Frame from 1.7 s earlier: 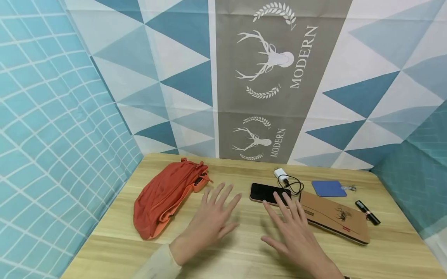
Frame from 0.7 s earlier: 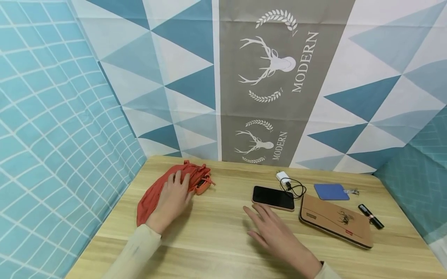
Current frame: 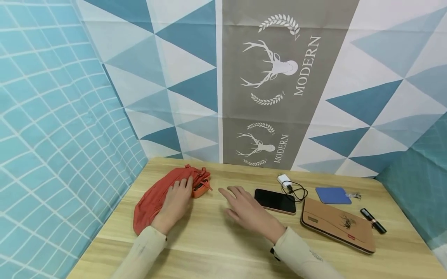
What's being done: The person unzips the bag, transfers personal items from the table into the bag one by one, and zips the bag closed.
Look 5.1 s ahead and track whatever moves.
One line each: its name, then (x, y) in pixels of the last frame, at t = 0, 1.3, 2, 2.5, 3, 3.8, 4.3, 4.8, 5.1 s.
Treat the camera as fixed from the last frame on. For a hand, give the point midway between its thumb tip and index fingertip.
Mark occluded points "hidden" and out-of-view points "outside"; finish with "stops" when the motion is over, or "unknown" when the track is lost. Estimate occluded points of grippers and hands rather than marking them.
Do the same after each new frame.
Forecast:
red-orange waist bag: (168, 197) (179, 199) (190, 202) (201, 218) (215, 223) (230, 220) (234, 221) (240, 222) (246, 223)
left hand: (185, 188) (205, 204) (215, 214) (227, 235) (240, 244) (237, 237) (228, 233) (215, 232) (203, 229)
right hand: (218, 201) (214, 195) (227, 214) (239, 240) (250, 253) (270, 244) (276, 241) (281, 243) (289, 244)

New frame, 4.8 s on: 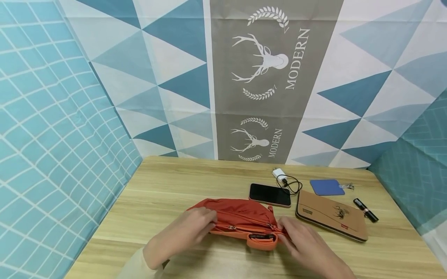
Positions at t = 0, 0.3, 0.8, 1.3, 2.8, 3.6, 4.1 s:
red-orange waist bag: (234, 218) (241, 218) (241, 219) (244, 220) (244, 228) (243, 229) (242, 234)
left hand: (210, 229) (198, 226) (181, 227) (204, 228) (227, 209) (226, 212) (227, 218)
right hand: (275, 237) (283, 237) (288, 236) (286, 240) (238, 257) (235, 255) (261, 207)

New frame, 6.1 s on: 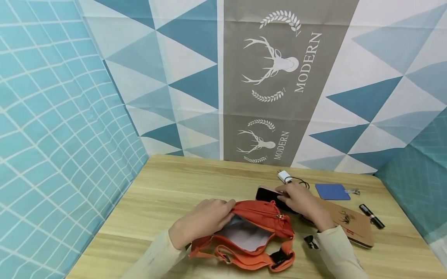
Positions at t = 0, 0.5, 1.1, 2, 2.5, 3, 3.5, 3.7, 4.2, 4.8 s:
red-orange waist bag: (247, 232) (247, 232) (245, 234) (243, 222) (248, 228) (250, 234) (246, 232) stops
smartphone in pink case: (274, 198) (270, 184) (257, 206) (241, 226) (241, 234) (242, 241) (240, 237) stops
left hand: (229, 217) (229, 217) (229, 216) (230, 217) (237, 223) (238, 218) (232, 210) stops
right hand: (273, 197) (274, 186) (264, 211) (254, 226) (252, 235) (246, 242) (245, 248) (244, 257) (251, 247) (295, 209)

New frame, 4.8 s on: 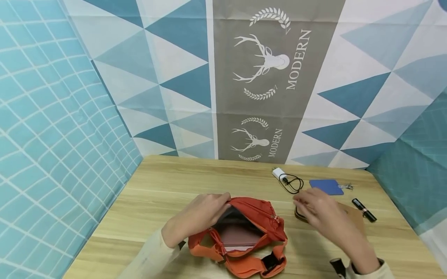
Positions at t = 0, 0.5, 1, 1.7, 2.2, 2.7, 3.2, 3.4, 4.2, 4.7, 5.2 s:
white charger with black cable: (284, 178) (284, 178) (281, 177) (277, 178) (275, 180) (269, 176) (261, 189) (255, 201) (240, 239) (228, 241) (226, 241)
left hand: (224, 208) (223, 206) (222, 207) (223, 211) (223, 212) (224, 213) (225, 216) stops
right hand: (289, 206) (294, 189) (283, 180) (282, 184) (281, 175) (276, 171) (270, 181) (263, 193) (240, 234) (226, 243) (219, 258)

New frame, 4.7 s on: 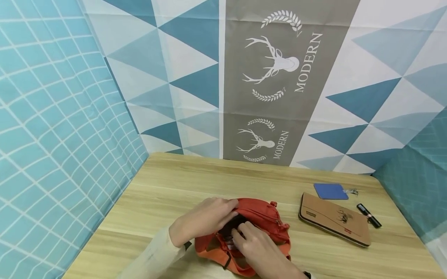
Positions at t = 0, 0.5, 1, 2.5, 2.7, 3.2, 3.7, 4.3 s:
white charger with black cable: (233, 239) (231, 239) (235, 238) (242, 228) (239, 226) (232, 225) (233, 226) (232, 211)
right hand: (231, 242) (223, 256) (231, 245) (237, 256) (235, 247) (232, 247) (230, 260) (266, 227)

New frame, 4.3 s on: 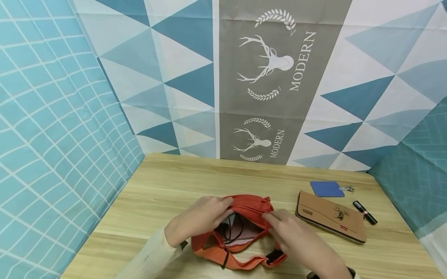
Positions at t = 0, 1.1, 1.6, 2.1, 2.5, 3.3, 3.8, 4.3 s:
red-orange waist bag: (240, 226) (238, 213) stops
black lipstick tube: (365, 212) (364, 212) (358, 204) (351, 195) (345, 188) (318, 187) (300, 189) (263, 205)
left hand: (226, 215) (221, 194) (220, 196) (220, 199) stops
right hand: (263, 226) (356, 200) unknown

